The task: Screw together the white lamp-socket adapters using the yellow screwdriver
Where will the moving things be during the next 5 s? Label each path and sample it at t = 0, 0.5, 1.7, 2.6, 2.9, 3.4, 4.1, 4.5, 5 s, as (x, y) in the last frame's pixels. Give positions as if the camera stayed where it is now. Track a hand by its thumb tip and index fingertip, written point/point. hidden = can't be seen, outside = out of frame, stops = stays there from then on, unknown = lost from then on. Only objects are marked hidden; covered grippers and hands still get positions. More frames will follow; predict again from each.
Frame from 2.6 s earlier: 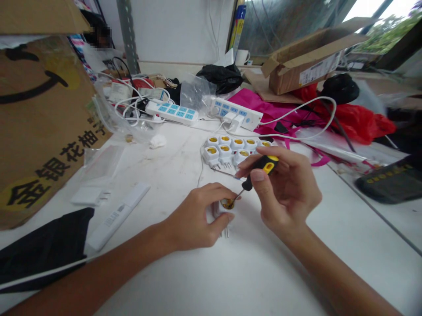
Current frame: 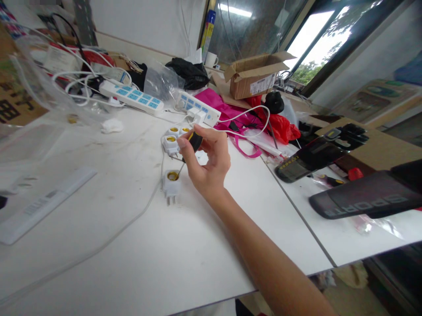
yellow and black screwdriver: (191, 147) (180, 155) (192, 144) (191, 152) (190, 152) (189, 152) (184, 147) (185, 150) (180, 149)
white lamp-socket adapter: (172, 184) (156, 188) (172, 178) (176, 187) stops
right hand: (182, 142)/(193, 132) (186, 147)/(185, 142) (183, 144)/(188, 125) (187, 156)/(190, 131) (188, 154)/(189, 129) (188, 153)/(189, 128) (175, 147)/(186, 131) (190, 142)/(187, 130) (175, 144)/(174, 133)

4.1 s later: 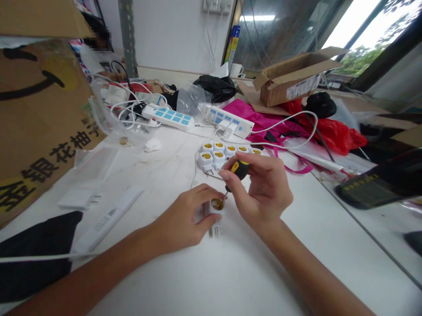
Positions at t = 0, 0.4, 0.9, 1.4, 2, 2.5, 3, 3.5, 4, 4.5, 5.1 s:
yellow and black screwdriver: (234, 175) (236, 179) (234, 180) (235, 181) (236, 181) (243, 175) (245, 179) (242, 185) (240, 178) (241, 181) (250, 186)
right hand: (223, 174)/(237, 158) (243, 170)/(239, 156) (227, 172)/(229, 163) unknown

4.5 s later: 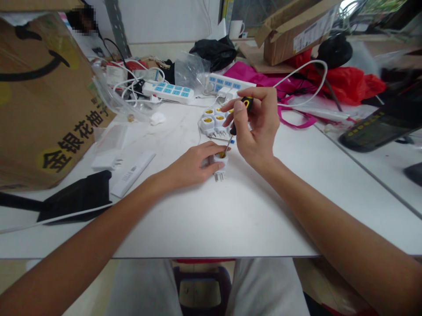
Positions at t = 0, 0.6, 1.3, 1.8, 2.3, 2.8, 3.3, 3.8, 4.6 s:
right hand: (237, 105)/(239, 99) (257, 96)/(250, 103) (244, 102)/(232, 103) (241, 101)/(233, 100) (251, 98)/(243, 97) (230, 105)/(237, 99) (249, 101)/(236, 102) (234, 104)/(230, 96) (245, 107)/(233, 96)

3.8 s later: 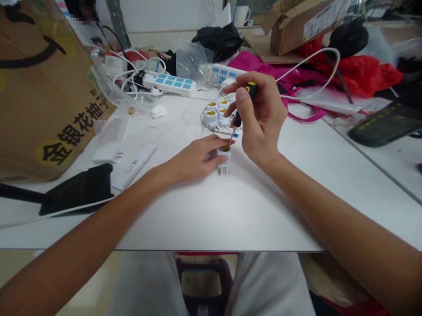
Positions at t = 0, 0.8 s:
right hand: (241, 91)/(237, 83) (253, 94)/(240, 83)

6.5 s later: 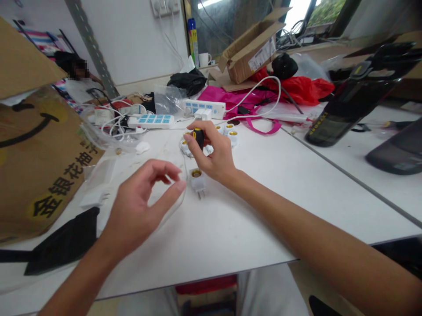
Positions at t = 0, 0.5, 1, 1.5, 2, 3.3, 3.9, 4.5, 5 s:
yellow and black screwdriver: (198, 142) (201, 141) (192, 147) (189, 150) (193, 146) (196, 145) (194, 146) (193, 147) (193, 144)
left hand: (183, 193)/(187, 181) (205, 175)/(203, 171) (202, 179)/(204, 173) (202, 178)/(204, 173) (201, 179)/(203, 173) (200, 179)/(203, 174) (198, 180)/(200, 174) (198, 183)/(198, 177) (198, 182)/(198, 177)
right hand: (186, 139)/(187, 132) (189, 135)/(191, 132) (185, 140)/(185, 135) (186, 139)/(191, 136) (193, 134)/(192, 132) (202, 129)/(193, 130) (191, 139)/(184, 133) (183, 145)/(182, 140) (196, 139)/(184, 128)

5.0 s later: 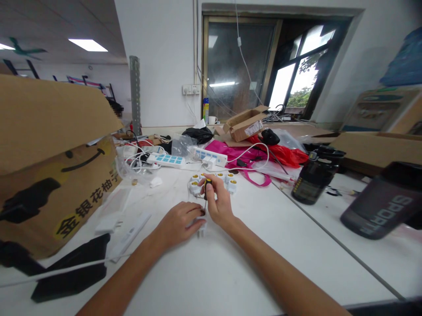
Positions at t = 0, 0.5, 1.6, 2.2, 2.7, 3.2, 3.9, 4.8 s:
right hand: (209, 186)/(202, 176) (215, 182)/(207, 180) (205, 188)/(204, 179) (203, 186)/(202, 180) (202, 187)/(205, 177) (212, 182)/(206, 176) (208, 188)/(205, 178) (201, 191)/(200, 179)

